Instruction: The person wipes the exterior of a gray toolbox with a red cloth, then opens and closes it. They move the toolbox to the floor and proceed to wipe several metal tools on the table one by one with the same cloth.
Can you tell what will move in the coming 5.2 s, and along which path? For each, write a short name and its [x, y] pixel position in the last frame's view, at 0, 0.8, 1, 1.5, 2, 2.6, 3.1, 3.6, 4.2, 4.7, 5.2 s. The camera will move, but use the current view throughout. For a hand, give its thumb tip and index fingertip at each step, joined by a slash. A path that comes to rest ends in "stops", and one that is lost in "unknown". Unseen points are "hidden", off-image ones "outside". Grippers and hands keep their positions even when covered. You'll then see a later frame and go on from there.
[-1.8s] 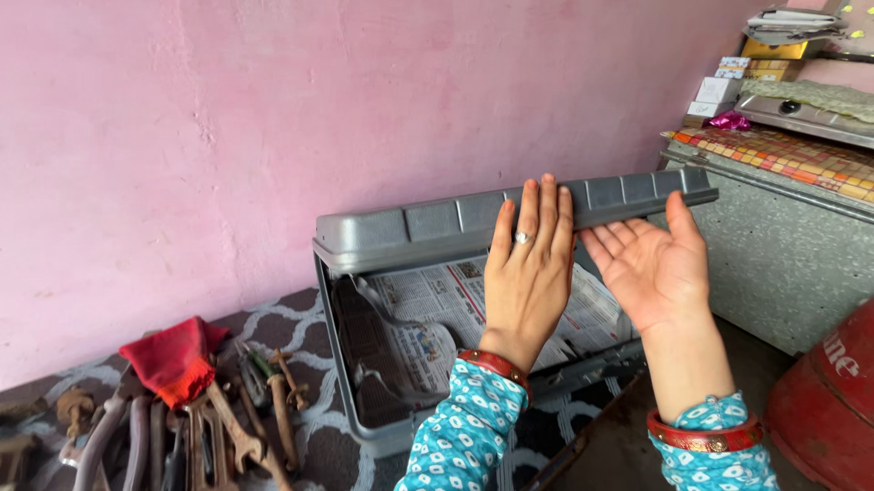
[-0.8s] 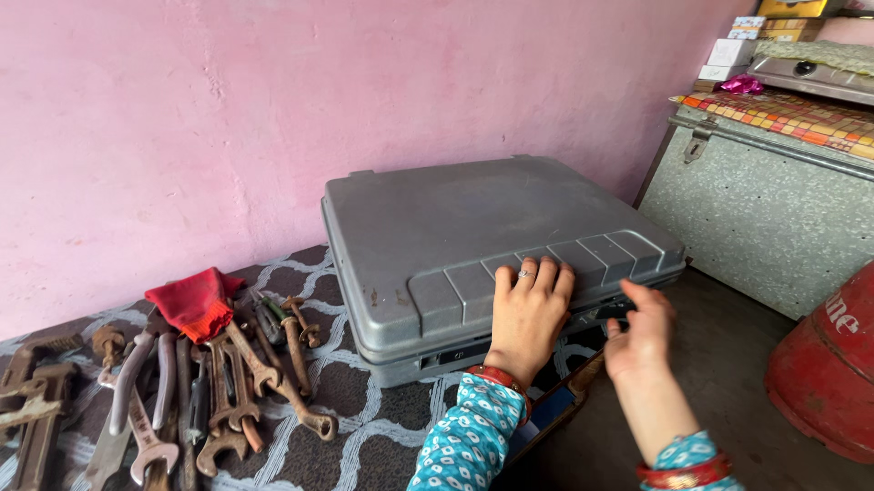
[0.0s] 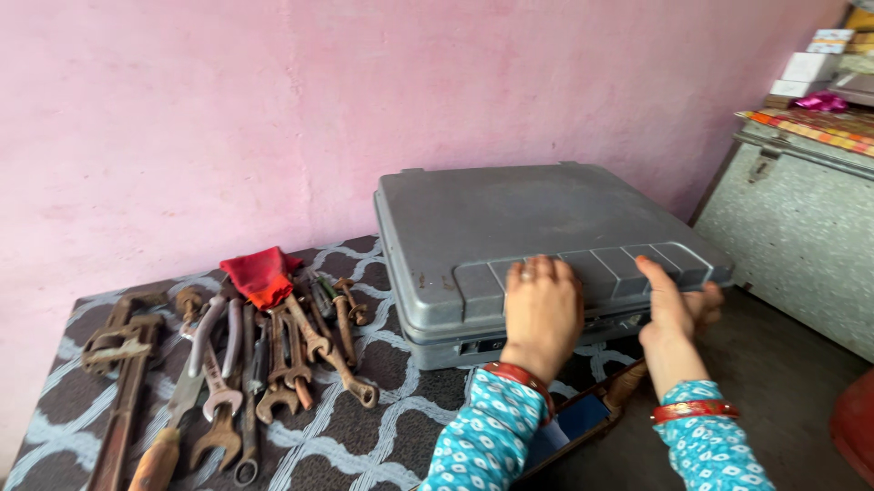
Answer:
gray plastic toolbox: [539, 252] [536, 256] [534, 271] [511, 251] [422, 256] [288, 279] [241, 291] [134, 331] outside outside outside
left hand: [574, 283]/[557, 259] [421, 265]/[376, 274] [422, 284]/[380, 285] [392, 255]/[322, 247] [224, 292]/[165, 276] outside [4, 430]/outside outside outside outside outside
right hand: [642, 264]/[710, 281] [682, 256]/[677, 259] [666, 252]/[662, 256] [612, 238]/[614, 241] [564, 234]/[571, 235] [465, 209]/[510, 217] [418, 206]/[470, 200] [346, 216]/[407, 208] [129, 247]/[222, 229] outside/[16, 283] outside

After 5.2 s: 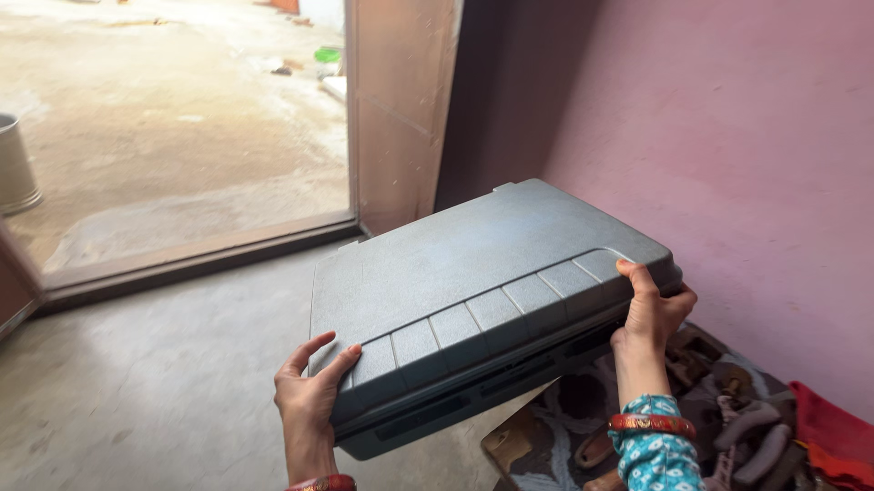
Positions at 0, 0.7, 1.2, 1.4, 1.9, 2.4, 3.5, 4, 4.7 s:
gray plastic toolbox: [485, 307] [406, 343] [388, 343] [388, 350] [383, 360] [369, 386] [352, 398] stops
left hand: [359, 348]/[329, 335] [307, 408]/[295, 405] [285, 411]/[274, 409] [281, 419]/[271, 415] [281, 428]/[265, 422] [274, 431]/[234, 423] [283, 475]/[237, 455] outside/[326, 437] [329, 483]/[324, 421]
right hand: [626, 264]/[669, 273] [508, 273]/[521, 276] [477, 279]/[521, 287] [464, 279]/[511, 285] [467, 300]/[510, 309] [480, 355]/[490, 367] [434, 403]/[460, 375] outside/[370, 414] [408, 472]/[371, 414]

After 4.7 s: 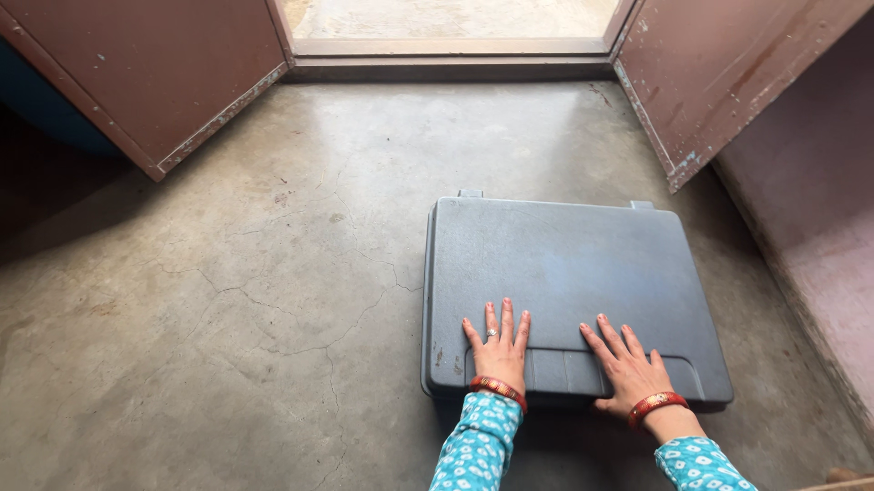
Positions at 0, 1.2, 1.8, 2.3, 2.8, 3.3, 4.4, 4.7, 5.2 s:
gray plastic toolbox: [571, 300] [601, 347] stops
left hand: [505, 366]/[527, 306] [681, 291]/[650, 227] outside outside outside outside unknown
right hand: [597, 410]/[580, 326] [692, 293]/[723, 247] outside outside outside outside outside unknown

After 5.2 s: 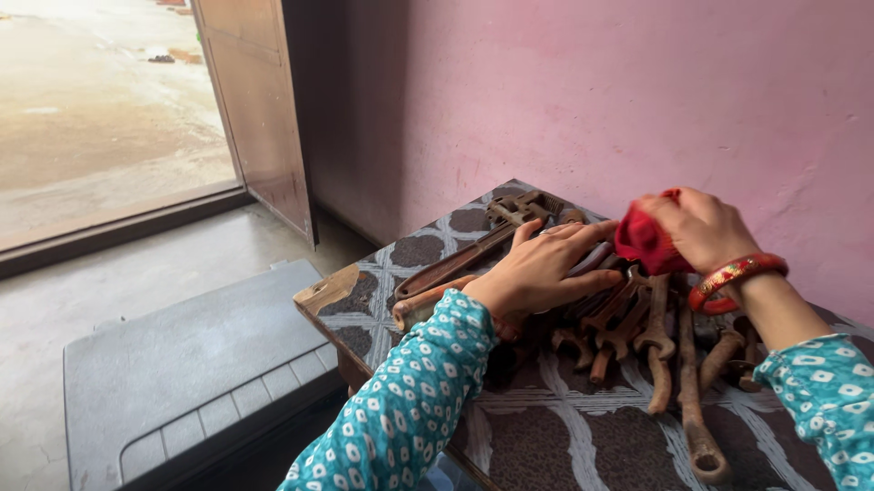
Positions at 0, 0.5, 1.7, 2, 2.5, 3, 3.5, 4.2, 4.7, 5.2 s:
red cloth: [649, 239] [614, 264] [656, 256] [608, 218] [649, 251] [653, 249] [632, 231] [631, 223] [650, 255] [659, 257]
rusty double open-ended wrench: [658, 311] [658, 311] [669, 292] [687, 250] [663, 208] [644, 202] [656, 260] [656, 256] [670, 249] [674, 245]
left hand: [616, 278]/[614, 222] [615, 273]/[600, 229] [654, 255]/[636, 239] [601, 187]/[589, 172] [668, 252]/[659, 227] [649, 219]/[648, 242] [650, 224]/[634, 214] [608, 195]/[603, 206] [617, 192]/[621, 207] [635, 192]/[639, 206]
right hand: [648, 201]/[659, 211] [618, 234]/[625, 220] [668, 301]/[674, 326] [699, 272]/[680, 283] [675, 281]/[658, 273] [681, 288]/[661, 285] [661, 286]/[638, 283] [670, 277]/[655, 273] [692, 278]/[694, 276] [695, 269]/[698, 265]

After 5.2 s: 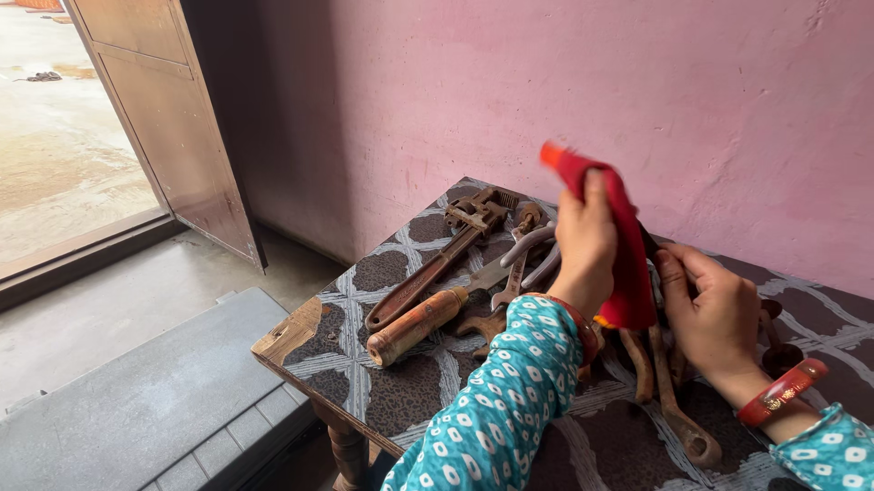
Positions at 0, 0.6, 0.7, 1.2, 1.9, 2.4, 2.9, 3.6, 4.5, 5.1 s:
red cloth: [619, 239] [596, 239] [576, 227] [610, 249] [618, 231] [642, 223] [640, 241] [635, 243] [646, 236] [651, 272]
rusty double open-ended wrench: [645, 240] [627, 243] [620, 234] [634, 242] [645, 238] [633, 211] [621, 183] [632, 215] [646, 204] [659, 195]
left hand: [591, 180]/[596, 192] [555, 175]/[561, 194] [523, 178]/[536, 190] [605, 180]/[594, 179] [602, 172]/[591, 177] [637, 168]/[604, 163] [613, 172]/[606, 194] [626, 176]/[623, 206] [647, 182]/[658, 192] [650, 222]/[645, 223]
right hand: [659, 253]/[660, 247] [645, 261]/[651, 252] [646, 260]/[653, 250] [654, 256]/[654, 247] [662, 253]/[659, 254] [643, 293]/[643, 262] [653, 277]/[653, 229] [651, 265]/[674, 238] [661, 251]/[686, 235] [709, 220]/[680, 224]

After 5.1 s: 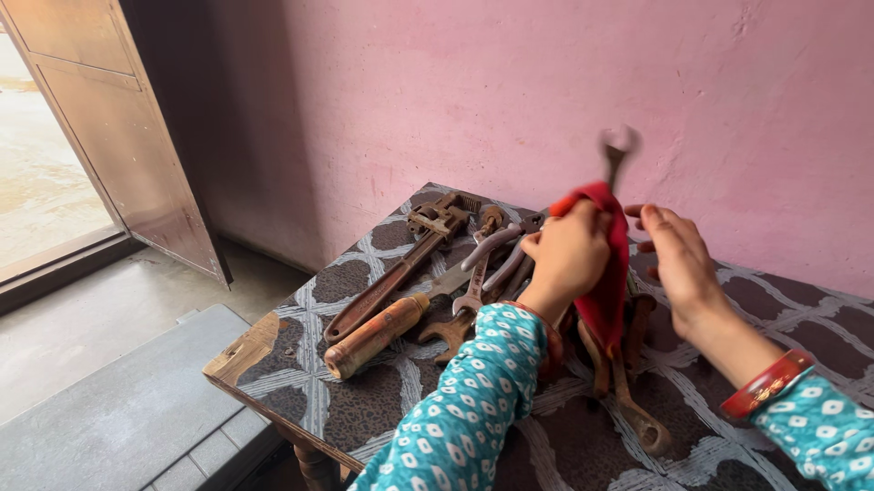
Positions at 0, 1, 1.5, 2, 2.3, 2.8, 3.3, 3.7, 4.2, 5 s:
red cloth: [608, 266] [657, 294] [633, 290] [648, 267] [648, 271] [589, 315] [649, 281] [629, 261] [563, 240] [598, 190]
rusty double open-ended wrench: [610, 191] [693, 202] [699, 207] [715, 207] [719, 199] [717, 205] [717, 200] [705, 194] [741, 171] [621, 175]
left hand: [603, 218]/[600, 219] [671, 245]/[656, 266] [644, 226]/[632, 247] [663, 236]/[642, 223] [667, 251]/[637, 262] [611, 268]/[590, 263] [650, 219]/[651, 247] [623, 226]/[610, 236] [554, 193]/[548, 194] [612, 197]/[593, 205]
right hand: [656, 213]/[631, 218] [728, 154]/[724, 158] [715, 168]/[703, 187] [767, 158]/[737, 178] [763, 156]/[729, 179] [789, 137]/[741, 180] [772, 148]/[757, 183] [726, 142]/[742, 159] [748, 130]/[754, 147] [664, 127]/[640, 136]

